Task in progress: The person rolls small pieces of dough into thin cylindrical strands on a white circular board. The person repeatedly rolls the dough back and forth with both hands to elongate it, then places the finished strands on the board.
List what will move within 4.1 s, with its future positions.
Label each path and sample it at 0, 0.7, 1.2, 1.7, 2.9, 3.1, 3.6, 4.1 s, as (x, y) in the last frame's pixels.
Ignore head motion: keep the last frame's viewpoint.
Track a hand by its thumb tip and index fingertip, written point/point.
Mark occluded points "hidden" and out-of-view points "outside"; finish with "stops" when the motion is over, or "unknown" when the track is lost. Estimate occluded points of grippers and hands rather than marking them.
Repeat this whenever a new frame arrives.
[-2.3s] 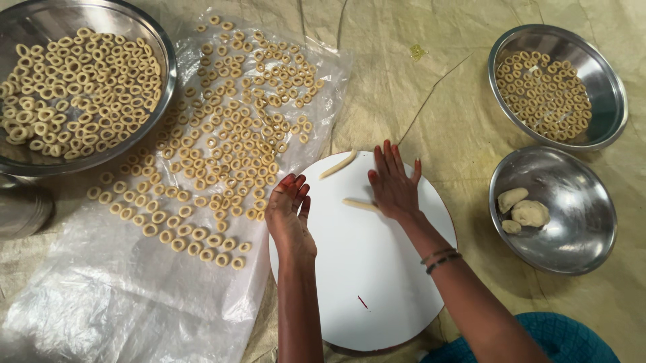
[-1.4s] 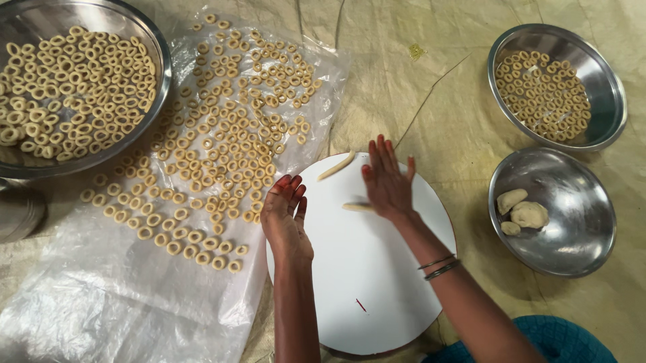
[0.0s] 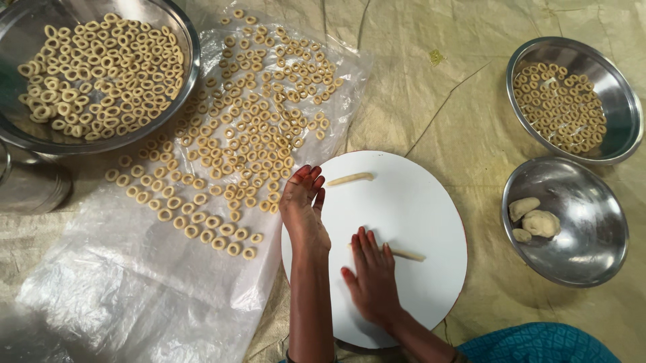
long thin dough strand: (392, 252) (387, 243) (385, 270) (388, 235) (385, 238) (384, 212) (388, 252) (384, 232)
short thick dough strand: (350, 178) (355, 155) (361, 160) stops
right hand: (347, 268)/(358, 237) (374, 157)/(370, 147) (329, 274)/(338, 234) (328, 203)/(338, 169) (350, 225)/(358, 192) (356, 178)/(366, 148) (355, 251)/(357, 217) (377, 217)/(388, 187)

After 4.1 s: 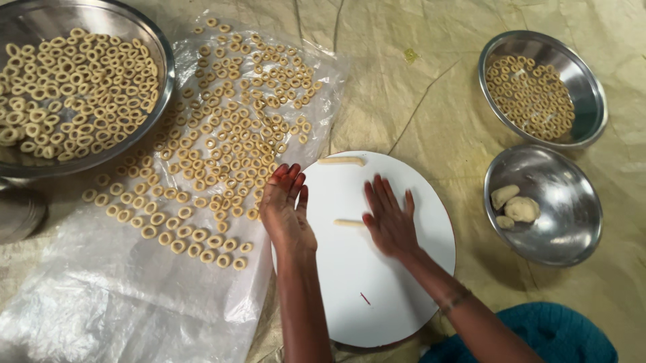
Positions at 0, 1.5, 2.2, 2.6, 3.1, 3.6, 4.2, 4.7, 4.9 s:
long thin dough strand: (371, 225) (377, 210) (385, 226) (385, 197) (388, 208) (389, 207) (384, 197) (387, 232) (377, 209)
left hand: (278, 179)/(284, 168) (281, 215)/(287, 203) (286, 200)/(293, 189) (284, 198)/(289, 188) (285, 196)/(289, 187) (280, 196)/(285, 186) (276, 199)/(279, 184) (275, 194)/(279, 182) (266, 196)/(271, 183)
right hand: (364, 212)/(371, 182) (371, 188)/(373, 161) (391, 220)/(396, 189) (388, 171)/(394, 145) (394, 192)/(400, 165) (361, 188)/(371, 159) (357, 169)/(369, 141) (361, 247)/(361, 214) (347, 194)/(348, 164)

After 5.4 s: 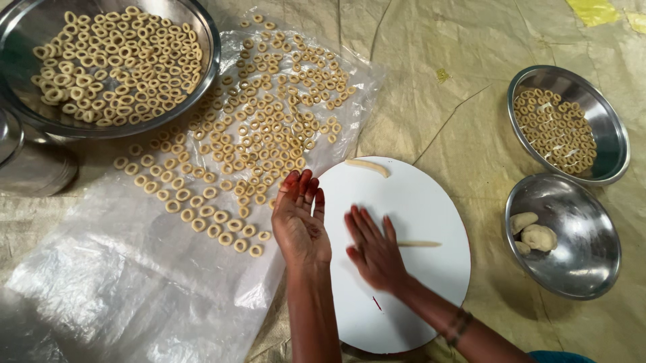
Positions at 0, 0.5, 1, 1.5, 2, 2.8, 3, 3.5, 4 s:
long thin dough strand: (399, 243) (386, 213) (385, 236) (380, 243) (376, 212) (378, 228) (378, 222) (378, 222) (379, 250)
short thick dough strand: (367, 164) (367, 164) (367, 164) (367, 164) (367, 164) (367, 184) (360, 176) (382, 170) (387, 177)
right hand: (348, 245)/(349, 213) (333, 181)/(341, 153) (329, 234)/(330, 202) (329, 244)/(323, 213) (320, 178)/(318, 152) (334, 211)/(334, 182) (357, 185)/(361, 167) (387, 173)/(383, 157) (365, 253)/(371, 219)

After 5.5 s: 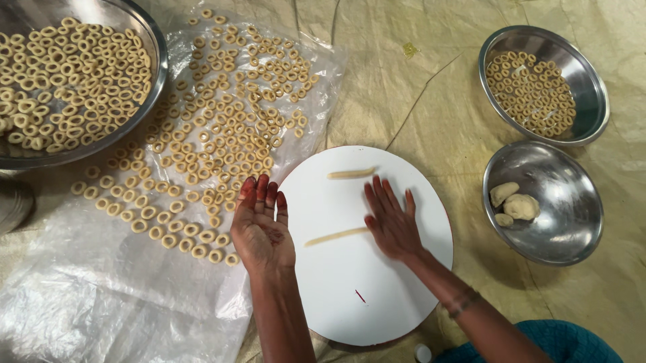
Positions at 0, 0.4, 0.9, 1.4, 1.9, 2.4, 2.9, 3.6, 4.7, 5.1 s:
long thin dough strand: (360, 230) (361, 219) (359, 213) (359, 213) (371, 237) (365, 218) (365, 218) (363, 219) (366, 225) (359, 221)
short thick dough strand: (353, 173) (354, 181) (355, 177) (359, 162) (360, 163) (359, 165) (359, 155) (356, 159) stops
right hand: (363, 217)/(368, 185) (369, 191)/(377, 163) (365, 179)/(366, 172) (372, 158)/(374, 141) (378, 227)/(379, 192) (368, 177)/(366, 161) (385, 163)/(375, 157) (380, 177)/(385, 156) (314, 248)/(308, 212) (296, 228)/(292, 197)

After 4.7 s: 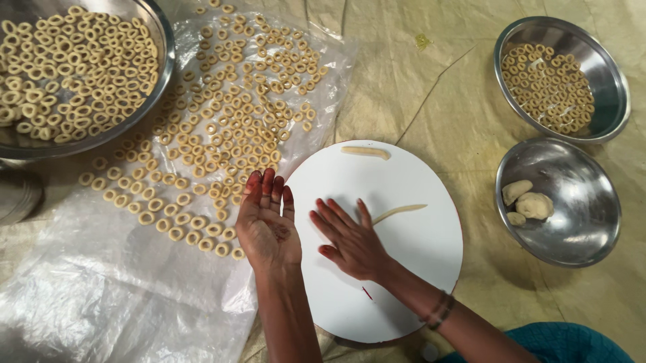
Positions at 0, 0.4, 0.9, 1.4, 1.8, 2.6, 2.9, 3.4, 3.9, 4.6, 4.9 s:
long thin dough strand: (374, 222) (367, 217) (355, 205) (368, 236) (353, 203) (352, 203) (365, 229) (361, 216) (352, 204) stops
left hand: (252, 190)/(257, 175) (251, 192)/(256, 175) (249, 194)/(252, 174) (248, 191)/(255, 175) (247, 191)/(253, 174) (245, 193)/(250, 174) (244, 193)/(250, 175) (244, 204)/(237, 178) (250, 217)/(258, 204) (368, 297)/(340, 279) (379, 310)/(351, 288)
right hand: (321, 244)/(316, 208) (303, 224)/(300, 192) (290, 194)/(286, 162) (309, 254)/(300, 225) (302, 177)/(299, 147) (308, 180)/(308, 148) (334, 234)/(327, 199) (343, 206)/(344, 174) (512, 332)/(494, 312) outside outside

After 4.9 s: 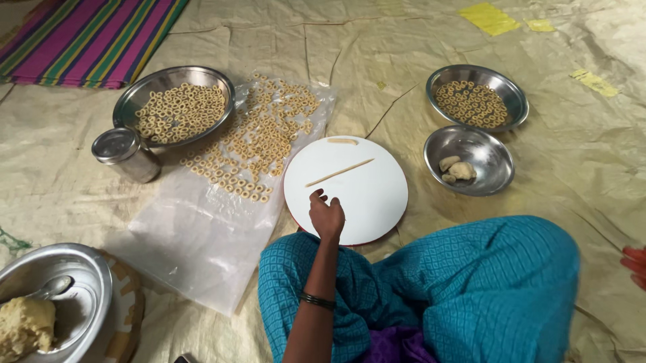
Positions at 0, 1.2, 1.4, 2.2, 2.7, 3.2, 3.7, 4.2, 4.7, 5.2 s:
long thin dough strand: (339, 172) (339, 172) (339, 172) (326, 159) (326, 161) (329, 169) (323, 157) (329, 175) (324, 162) (330, 177)
left hand: (334, 202)/(320, 193) (316, 212)/(300, 197) (323, 191)/(305, 175) (318, 149)/(300, 133) (319, 151)/(301, 135) (326, 169)/(312, 148) (318, 142)/(301, 125) (330, 176)/(313, 155) (319, 151)/(302, 134) (340, 166)/(319, 151)
right hand: (618, 262)/(603, 251) (346, 180)/(352, 168) stops

